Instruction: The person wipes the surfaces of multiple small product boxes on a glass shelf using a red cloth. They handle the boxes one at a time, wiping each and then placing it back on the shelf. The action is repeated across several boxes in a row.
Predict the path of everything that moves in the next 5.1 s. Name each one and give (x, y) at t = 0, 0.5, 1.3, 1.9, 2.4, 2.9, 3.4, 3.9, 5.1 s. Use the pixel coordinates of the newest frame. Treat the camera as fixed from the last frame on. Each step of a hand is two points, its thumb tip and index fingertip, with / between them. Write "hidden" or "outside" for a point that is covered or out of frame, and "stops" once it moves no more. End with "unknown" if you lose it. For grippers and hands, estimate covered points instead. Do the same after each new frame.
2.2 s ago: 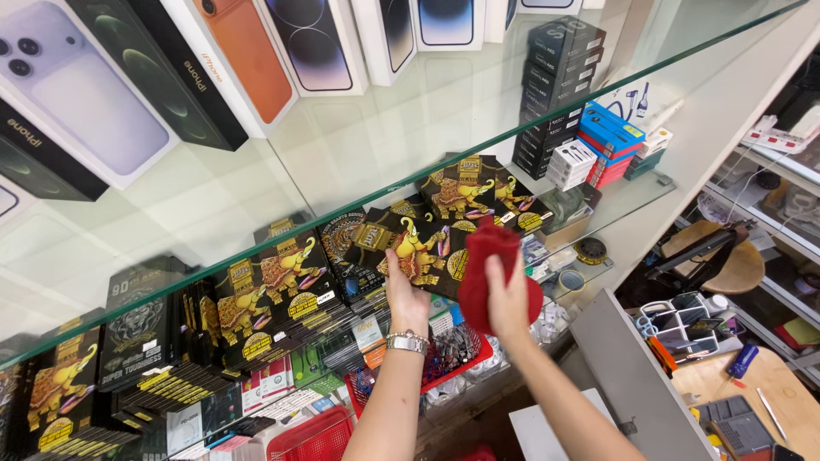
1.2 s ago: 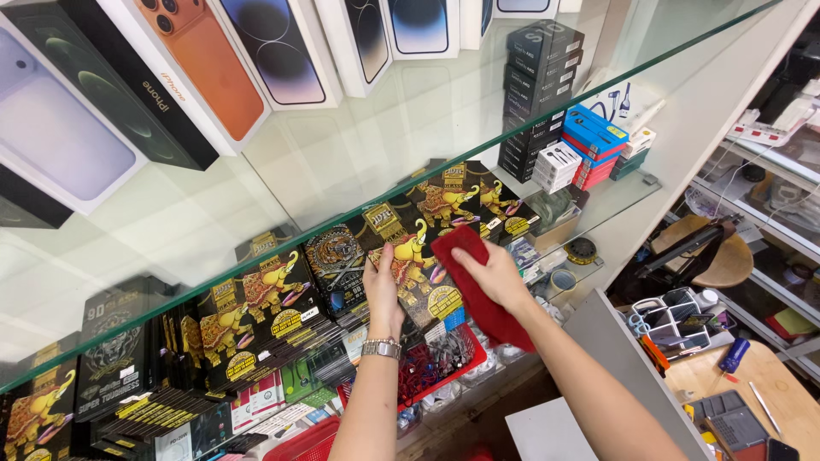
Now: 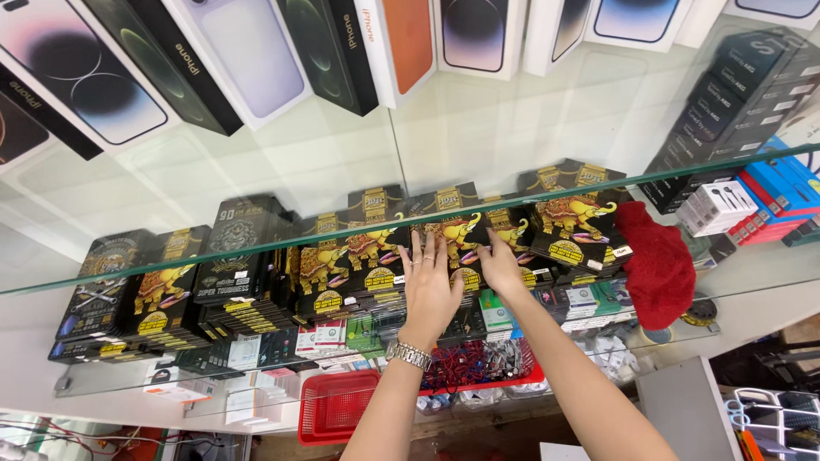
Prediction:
red cloth: (657, 269) (657, 269) (657, 269) (657, 269) (657, 269) (645, 257) (587, 260) (627, 282) (638, 295)
black box with gold elephant: (455, 241) (440, 241) (440, 241) (438, 236) (447, 235) stops
black box with gold elephant: (573, 220) (573, 220) (573, 220) (573, 220) (573, 219) (579, 228) (610, 244) (569, 328) (579, 331)
left hand: (455, 274)/(439, 243) (414, 249)/(379, 236) (411, 243)/(360, 226) (388, 243)/(346, 230) (512, 228)/(504, 216) (550, 233)/(543, 234) (545, 240)/(565, 244) (561, 328)/(570, 298) (574, 294)/(576, 283)
right hand: (480, 247)/(487, 230) (467, 246)/(473, 229) (467, 244)/(474, 227) (465, 241)/(475, 227) (594, 226)/(595, 220) (639, 295)/(664, 263) (566, 294)/(588, 251) (616, 260)/(641, 246) (666, 263)/(656, 249)

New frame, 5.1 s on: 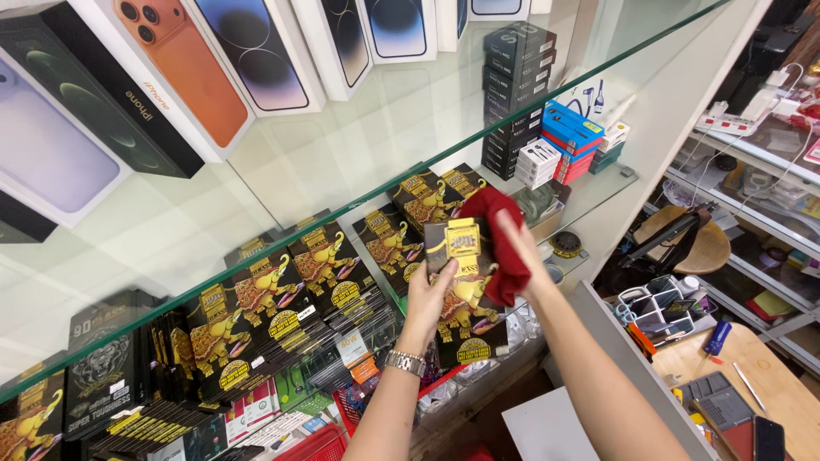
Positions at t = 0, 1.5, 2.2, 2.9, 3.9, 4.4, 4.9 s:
red cloth: (500, 243) (462, 235) (505, 211) stops
black box with gold elephant: (464, 292) (455, 279) (378, 270) (336, 259) stops
left hand: (452, 263)/(453, 254) (417, 233)/(423, 235) (325, 246)/(326, 248) (324, 281)/(299, 265) (369, 296)/(343, 262) (409, 285)/(401, 286) (398, 267)/(396, 264)
right hand: (506, 210)/(500, 201) (460, 242)/(463, 211) (400, 242)/(397, 220) (355, 251)/(359, 231) (413, 245)/(407, 239) (452, 274)/(451, 269) (435, 260)/(432, 266)

